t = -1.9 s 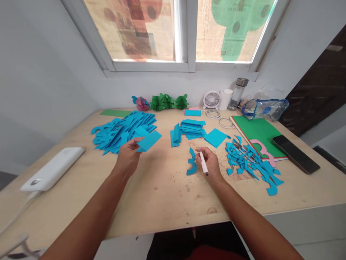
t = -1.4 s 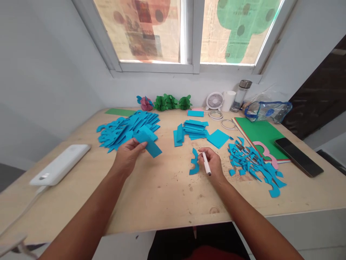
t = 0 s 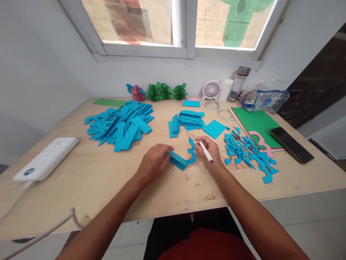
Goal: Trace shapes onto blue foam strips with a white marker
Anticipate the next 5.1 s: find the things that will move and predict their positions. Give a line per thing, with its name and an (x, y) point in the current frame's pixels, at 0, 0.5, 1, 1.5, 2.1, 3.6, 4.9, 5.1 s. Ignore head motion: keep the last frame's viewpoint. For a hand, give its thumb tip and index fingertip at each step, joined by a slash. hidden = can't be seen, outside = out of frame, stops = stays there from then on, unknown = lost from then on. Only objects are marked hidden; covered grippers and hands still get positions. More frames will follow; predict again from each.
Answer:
white marker: (206, 152) (208, 151) (203, 154) (201, 155) (194, 158) (191, 163) stops
folded blue rectangular strip: (177, 160) (173, 161) (178, 162) (184, 161) stops
blue curved cutout template: (192, 152) (191, 152) (188, 156) (188, 157) (186, 160) (185, 160) stops
left hand: (168, 154)/(173, 154) (169, 160)/(164, 164) (171, 163)/(177, 159) (176, 167)/(182, 158) (178, 165)/(182, 157) (177, 166)/(181, 156) (178, 165)/(183, 159) (177, 165)/(182, 158)
right hand: (194, 146)/(195, 142) (195, 146)/(195, 142) (190, 149)/(191, 145) (190, 152)/(191, 147) (190, 153)/(187, 148) (188, 158)/(182, 153) stops

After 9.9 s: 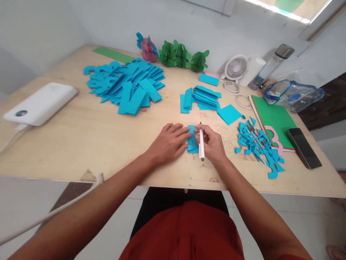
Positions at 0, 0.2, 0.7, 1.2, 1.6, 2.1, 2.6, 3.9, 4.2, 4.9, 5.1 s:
white marker: (202, 142) (198, 145) (196, 148) (195, 154) (197, 152) stops
right hand: (196, 138)/(192, 129) (195, 139)/(189, 131) (194, 141)/(190, 135) (195, 146)/(190, 139) stops

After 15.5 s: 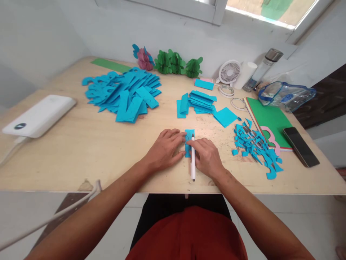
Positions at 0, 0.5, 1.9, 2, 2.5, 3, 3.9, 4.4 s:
white marker: (193, 158) (193, 158) (215, 140) (215, 135) (206, 128) (204, 129) stops
right hand: (195, 150)/(185, 145) (194, 150)/(186, 147) (201, 136)/(196, 132) (202, 132)/(197, 131) (192, 130)/(192, 130) stops

